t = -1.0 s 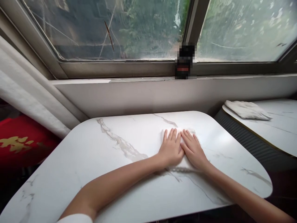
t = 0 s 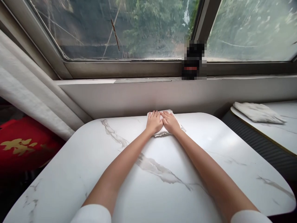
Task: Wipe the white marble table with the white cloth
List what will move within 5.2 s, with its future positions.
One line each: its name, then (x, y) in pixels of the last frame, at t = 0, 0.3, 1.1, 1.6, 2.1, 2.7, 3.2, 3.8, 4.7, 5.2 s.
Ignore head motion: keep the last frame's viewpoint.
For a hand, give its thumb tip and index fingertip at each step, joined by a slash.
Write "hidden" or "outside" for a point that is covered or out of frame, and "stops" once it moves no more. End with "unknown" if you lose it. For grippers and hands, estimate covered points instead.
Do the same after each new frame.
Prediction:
white wiping cloth: (161, 123) (161, 121) (152, 200) (137, 130) (137, 127) (124, 212) (118, 130) (115, 139) (79, 153) (99, 127)
left hand: (161, 119)/(160, 112) (161, 117)/(159, 112) (149, 199)/(153, 172) (135, 123)/(136, 117) (135, 122)/(135, 116) (120, 198)/(126, 172) (115, 124)/(117, 118) (113, 132)/(115, 125) (78, 144)/(85, 135) (97, 121)/(101, 116)
right hand: (164, 118)/(161, 113) (163, 117)/(160, 112) (154, 217)/(150, 177) (137, 125)/(137, 118) (136, 123)/(137, 117) outside/(122, 181) (115, 128)/(115, 120) (112, 136)/(113, 127) (72, 151)/(78, 139) (93, 123)/(96, 117)

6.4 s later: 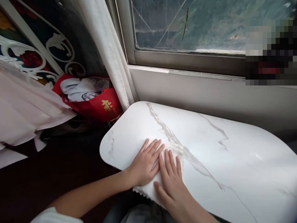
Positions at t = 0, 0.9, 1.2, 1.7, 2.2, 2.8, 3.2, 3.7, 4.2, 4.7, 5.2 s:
white wiping cloth: (159, 172) (177, 114) (181, 128) (203, 185) (207, 129) (219, 148) (242, 204) (236, 132) (263, 172) outside (253, 134)
left hand: (161, 162)/(168, 147) (178, 110)/(179, 105) (181, 121)/(183, 114) (202, 177)/(206, 160) (209, 125)/(207, 117) (221, 143)/(221, 132) (251, 206)/(255, 181) (243, 129)/(238, 120) (274, 170)/(265, 151) outside (260, 129)/(253, 120)
right hand: (156, 183)/(159, 155) (179, 111)/(180, 106) (183, 123)/(183, 116) (203, 191)/(210, 169) (211, 125)/(208, 118) (222, 146)/(220, 135) (240, 201)/(247, 179) (243, 127)/(238, 121) (270, 166)/(261, 151) outside (258, 127)/(252, 121)

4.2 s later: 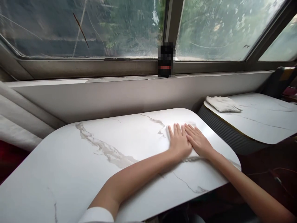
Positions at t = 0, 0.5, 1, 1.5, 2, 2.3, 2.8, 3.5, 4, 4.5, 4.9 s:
white wiping cloth: (187, 142) (210, 151) (179, 115) (189, 130) (186, 176) (168, 132) (158, 116) (152, 187) (135, 146) (131, 121) (130, 150)
left hand: (189, 137)/(183, 125) (214, 146)/(206, 132) (180, 110)/(176, 105) (192, 126)/(187, 117) (189, 173)/(185, 149) (166, 125)/(164, 118) (158, 111)/(155, 107) (153, 186)/(155, 162) (132, 139)/(130, 129) (129, 116)/(129, 111) (128, 143)/(128, 131)
right hand: (187, 135)/(182, 127) (212, 145)/(204, 134) (179, 109)/(176, 106) (191, 125)/(188, 118) (185, 168)/(182, 149) (166, 124)/(163, 119) (158, 111)/(156, 108) (150, 193)/(150, 168) (134, 138)/(129, 130) (131, 116)/(129, 111) (129, 144)/(128, 132)

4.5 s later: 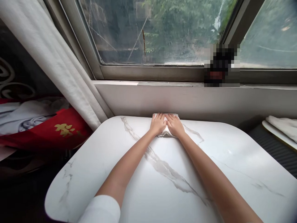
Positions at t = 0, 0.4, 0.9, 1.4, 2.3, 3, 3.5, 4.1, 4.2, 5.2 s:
white wiping cloth: (166, 125) (166, 155) (147, 193) (144, 126) (107, 207) (120, 127) (113, 130) (79, 202) (81, 199) (132, 130)
left hand: (165, 120)/(165, 115) (165, 147)/(165, 135) (145, 177)/(149, 158) (142, 121)/(144, 116) (106, 196)/(113, 171) (119, 122)/(122, 116) (112, 125)/(116, 119) (80, 187)/(92, 166) (82, 183)/(94, 163) (131, 126)/(133, 120)
right hand: (168, 121)/(166, 115) (166, 149)/(165, 137) (148, 184)/(148, 159) (144, 123)/(144, 116) (106, 201)/(107, 173) (118, 124)/(121, 116) (110, 127)/(115, 119) (62, 219)/(82, 174) (68, 206)/(86, 169) (131, 128)/(133, 120)

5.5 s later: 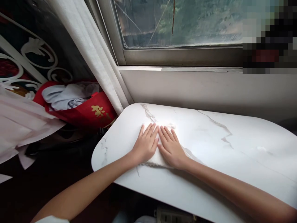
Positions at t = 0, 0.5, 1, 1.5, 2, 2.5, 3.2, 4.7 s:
white wiping cloth: (158, 146) (170, 158) (176, 113) (182, 130) (209, 197) (197, 124) (214, 142) (231, 124)
left hand: (157, 139)/(159, 128) (168, 148)/(171, 135) (175, 108)/(177, 103) (182, 123)/(183, 116) (206, 192)/(210, 169) (198, 119)/(198, 112) (216, 134)/(214, 124) (234, 119)/(232, 113)
right hand: (158, 144)/(157, 130) (169, 152)/(169, 136) (179, 108)/(180, 102) (185, 127)/(186, 118) (213, 201)/(217, 175) (200, 119)/(198, 112) (217, 135)/(214, 125) (237, 122)/(232, 114)

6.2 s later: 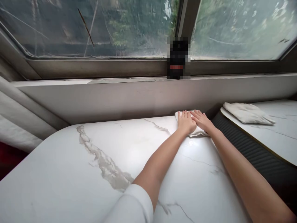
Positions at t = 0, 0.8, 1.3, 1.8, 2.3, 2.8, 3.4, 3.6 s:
white wiping cloth: (192, 124) (238, 211) (197, 167) (171, 125) (174, 167) outside (143, 127) (143, 135)
left hand: (193, 119)/(189, 112) (250, 210)/(234, 174) (200, 160)/(195, 143) (170, 119)/(169, 114) (176, 158)/(173, 142) (156, 214)/(159, 180) (142, 123)/(143, 116) (141, 131)/(142, 122)
right hand: (192, 117)/(190, 112) (245, 206)/(238, 180) (199, 157)/(195, 142) (171, 119)/(170, 114) (176, 155)/(173, 140) (154, 217)/(154, 182) (144, 123)/(144, 116) (144, 131)/(144, 123)

